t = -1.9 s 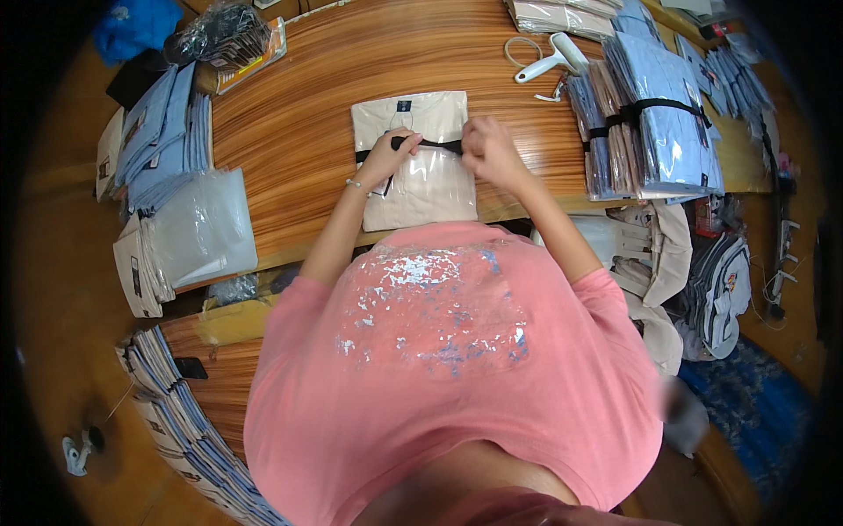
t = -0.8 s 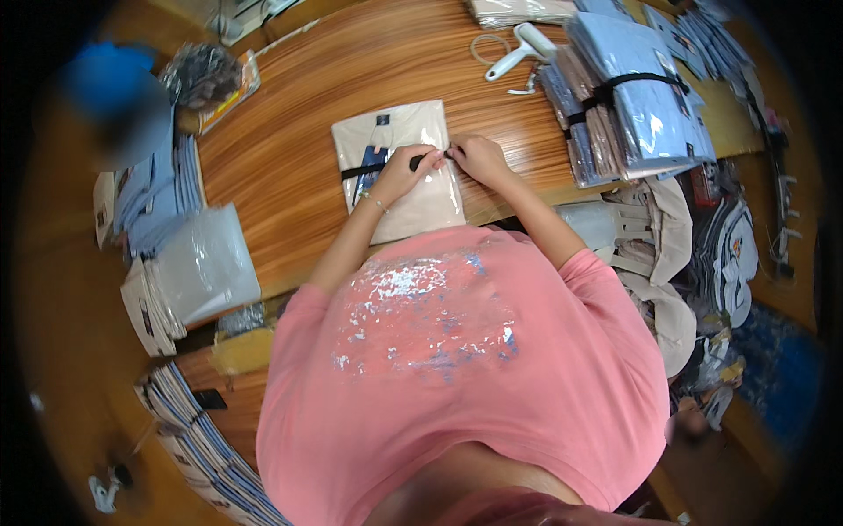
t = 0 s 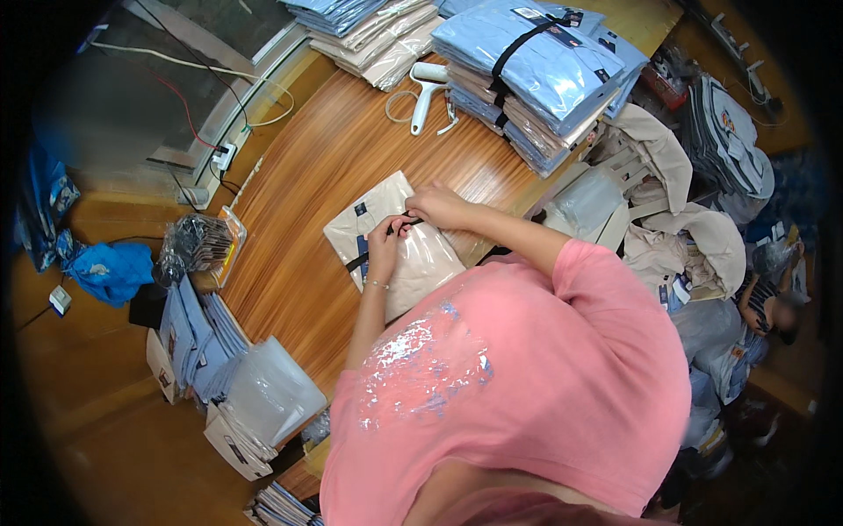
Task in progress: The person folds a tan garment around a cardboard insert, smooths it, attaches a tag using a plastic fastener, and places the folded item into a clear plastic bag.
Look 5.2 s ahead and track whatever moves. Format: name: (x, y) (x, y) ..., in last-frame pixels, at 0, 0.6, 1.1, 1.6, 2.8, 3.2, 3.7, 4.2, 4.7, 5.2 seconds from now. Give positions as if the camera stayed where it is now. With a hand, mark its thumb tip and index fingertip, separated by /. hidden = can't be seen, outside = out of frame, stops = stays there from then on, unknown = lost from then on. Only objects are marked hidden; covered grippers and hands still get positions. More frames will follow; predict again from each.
bundle of bagged tan shirts: (393, 245) (393, 245) (393, 245) (370, 255) (528, 50) (540, 48) (547, 32) stops
black ribbon: (402, 222) (406, 231) (398, 220) (366, 245) (550, 15) (561, 14) stops
tan garment with tag: (655, 263) (655, 263) (655, 263) (655, 263) (655, 263) (655, 263) (655, 263) (655, 263) (660, 285) (685, 290)
left hand: (400, 219)/(408, 220) (406, 231)/(407, 230) (399, 216)/(394, 214) (369, 253)/(345, 242) (489, 46)/(429, 37) (502, 45)/(441, 34) (676, 120)/(638, 55) (652, 275)/(652, 275) (650, 270)/(649, 268) (667, 274)/(667, 273)
right hand: (414, 218)/(417, 216) (409, 218)/(400, 218) (407, 216)/(400, 216) (432, 192)/(427, 186) (642, 181)/(640, 168) (597, 210)/(595, 200) (639, 274)/(637, 271) (642, 285)/(642, 283) (640, 276)/(637, 279) (661, 281)/(661, 279)

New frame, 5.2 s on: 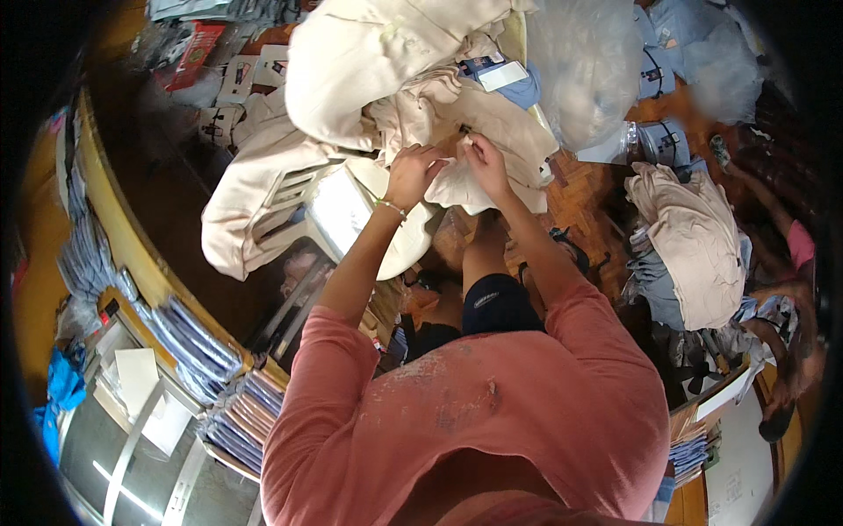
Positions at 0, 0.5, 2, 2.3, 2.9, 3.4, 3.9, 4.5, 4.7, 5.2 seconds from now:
tan garment with tag: (474, 155) outside (337, 509) (357, 506) (360, 503) (368, 499) (368, 490) (366, 464) (370, 445) (347, 463)
left hand: (443, 166)/(442, 160) (262, 402)/(257, 405) outside (361, 502)/(359, 502) (367, 490)/(365, 489) (374, 484)/(373, 482) (377, 482)/(376, 480) (384, 468)/(377, 470) (401, 451)/(395, 457) (377, 460)/(373, 456)
right hand: (462, 148)/(462, 140) (302, 378)/(298, 374) outside (337, 492)/(337, 488) (350, 483)/(346, 480) (358, 477)/(355, 476) (362, 473)/(359, 472) (352, 463)/(354, 468) (341, 450)/(341, 451) (275, 485)/(275, 483)

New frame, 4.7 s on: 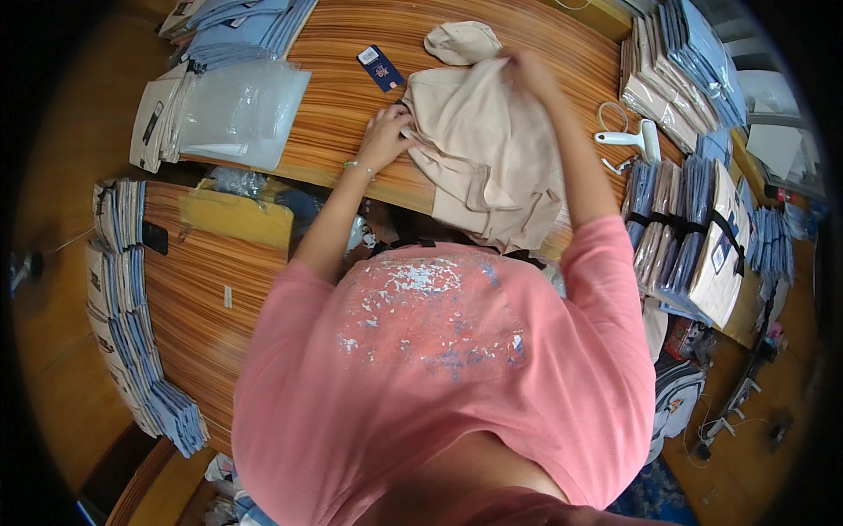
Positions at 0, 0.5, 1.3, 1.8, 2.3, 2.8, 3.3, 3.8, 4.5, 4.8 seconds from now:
tan garment with tag: (481, 145) (533, 142) (648, 47) (468, 70) (456, 86) (460, 105) (459, 119) (469, 106) stops
left hand: (412, 142)/(407, 116) (446, 110)/(451, 102) unknown
right hand: (506, 69)/(499, 56) (689, 100)/(685, 93) unknown

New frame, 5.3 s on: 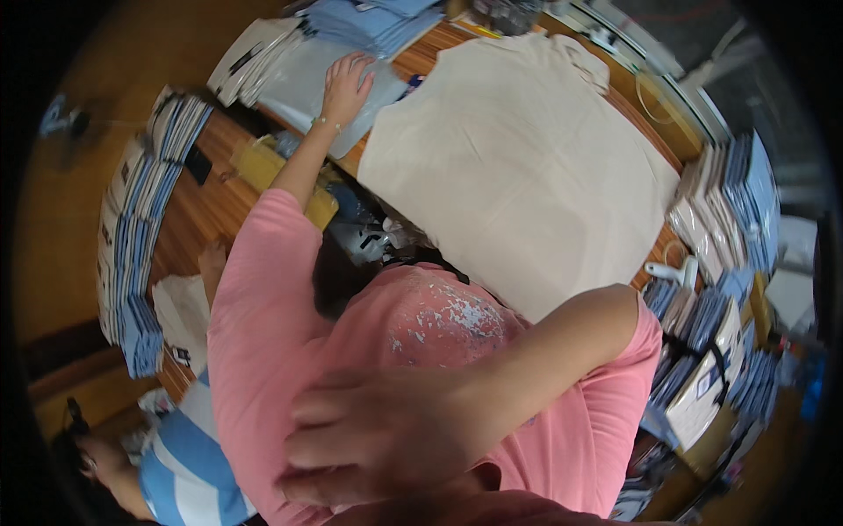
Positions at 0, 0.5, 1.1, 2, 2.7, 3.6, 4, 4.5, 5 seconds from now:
brown cardboard insert: hidden hidden hidden (381, 129) (483, 194) (467, 136) (481, 139) (485, 145) (483, 147)
white-faced cardboard insert: hidden hidden hidden hidden (477, 171) (255, 182) (288, 179) (288, 183) (290, 135)
left hand: (371, 75)/(372, 60) (304, 134)/(301, 128) (302, 125)/(301, 119) (403, 55)/(400, 39) (502, 149)/(501, 125) (251, 200)/(222, 212) (266, 214)/(253, 194) (261, 215)/(249, 192) (284, 149)/(264, 140)
right hand: (348, 503)/(315, 488) (271, 364)/(243, 356) (494, 255)/(494, 245) (480, 187)/(511, 163) (520, 238)/(517, 236) (519, 169)/(514, 180) (534, 173)/(529, 181) (538, 183)/(533, 185) (534, 182)/(528, 193)

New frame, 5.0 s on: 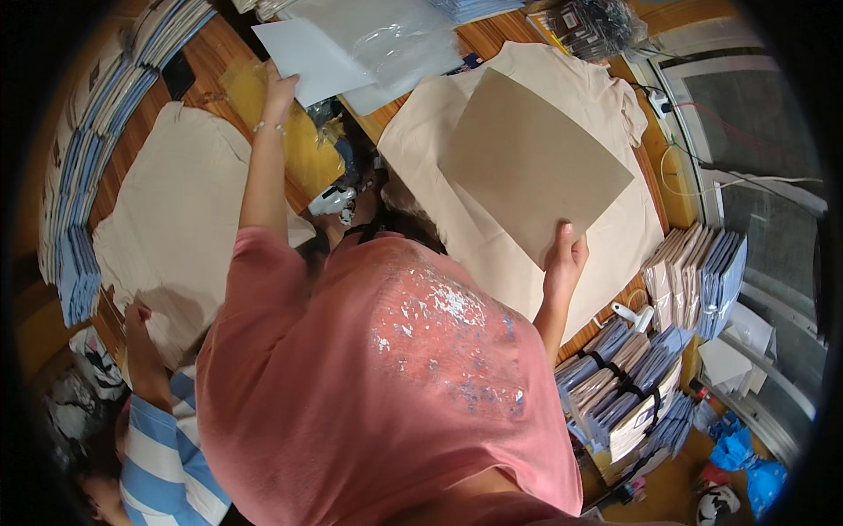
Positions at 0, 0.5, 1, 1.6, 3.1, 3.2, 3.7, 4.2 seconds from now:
brown cardboard insert: (533, 166) (579, 183) (573, 208) (568, 298) (545, 161) (542, 147) (523, 121) (517, 118)
white-faced cardboard insert: (311, 59) (396, 59) stops
left hand: (298, 73)/(278, 55) (413, 70)/(406, 26) (438, 74)/(454, 44) (481, 92)/(488, 72) (427, 124)/(436, 97) (445, 134)/(461, 104) (466, 141)/(481, 114) (459, 139)/(473, 117)
right hand: (570, 221)/(556, 225) (605, 255)/(604, 246) (574, 262)/(575, 255) (548, 281)/(551, 275) (550, 205)/(557, 194) (548, 194)/(555, 186) (533, 170)/(553, 162) (525, 173)/(543, 159)

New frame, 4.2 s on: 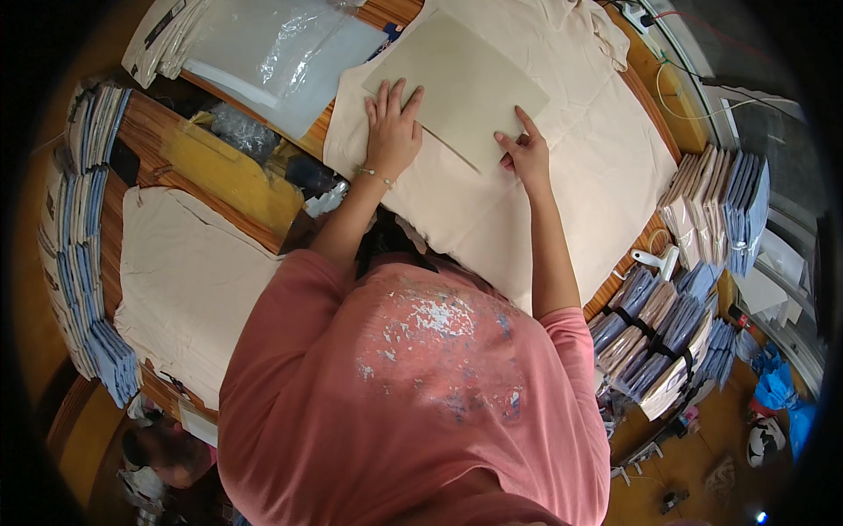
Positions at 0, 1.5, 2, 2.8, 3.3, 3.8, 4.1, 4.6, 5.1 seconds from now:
tan garment with tag: (507, 145) (499, 153) (526, 128) (523, 140) (500, 154) (495, 141) (495, 144) (491, 165) (489, 150)
brown cardboard insert: (456, 89) (426, 96) stops
left hand: (413, 120)/(420, 91) (349, 155)/(366, 142) (503, 115)/(514, 100) (504, 105)/(518, 96) (477, 98)/(479, 76) (424, 110)/(412, 82) (430, 92)/(424, 72) (382, 112)/(394, 116) (461, 47)/(455, 17)
right hand: (499, 135)/(516, 112) (582, 320)/(588, 317) (626, 259)/(625, 260) (592, 241)/(611, 235) (575, 140)/(572, 136) (576, 24)/(574, 25) (619, 56)/(616, 55) (555, 264)/(557, 258) (637, 205)/(642, 194)

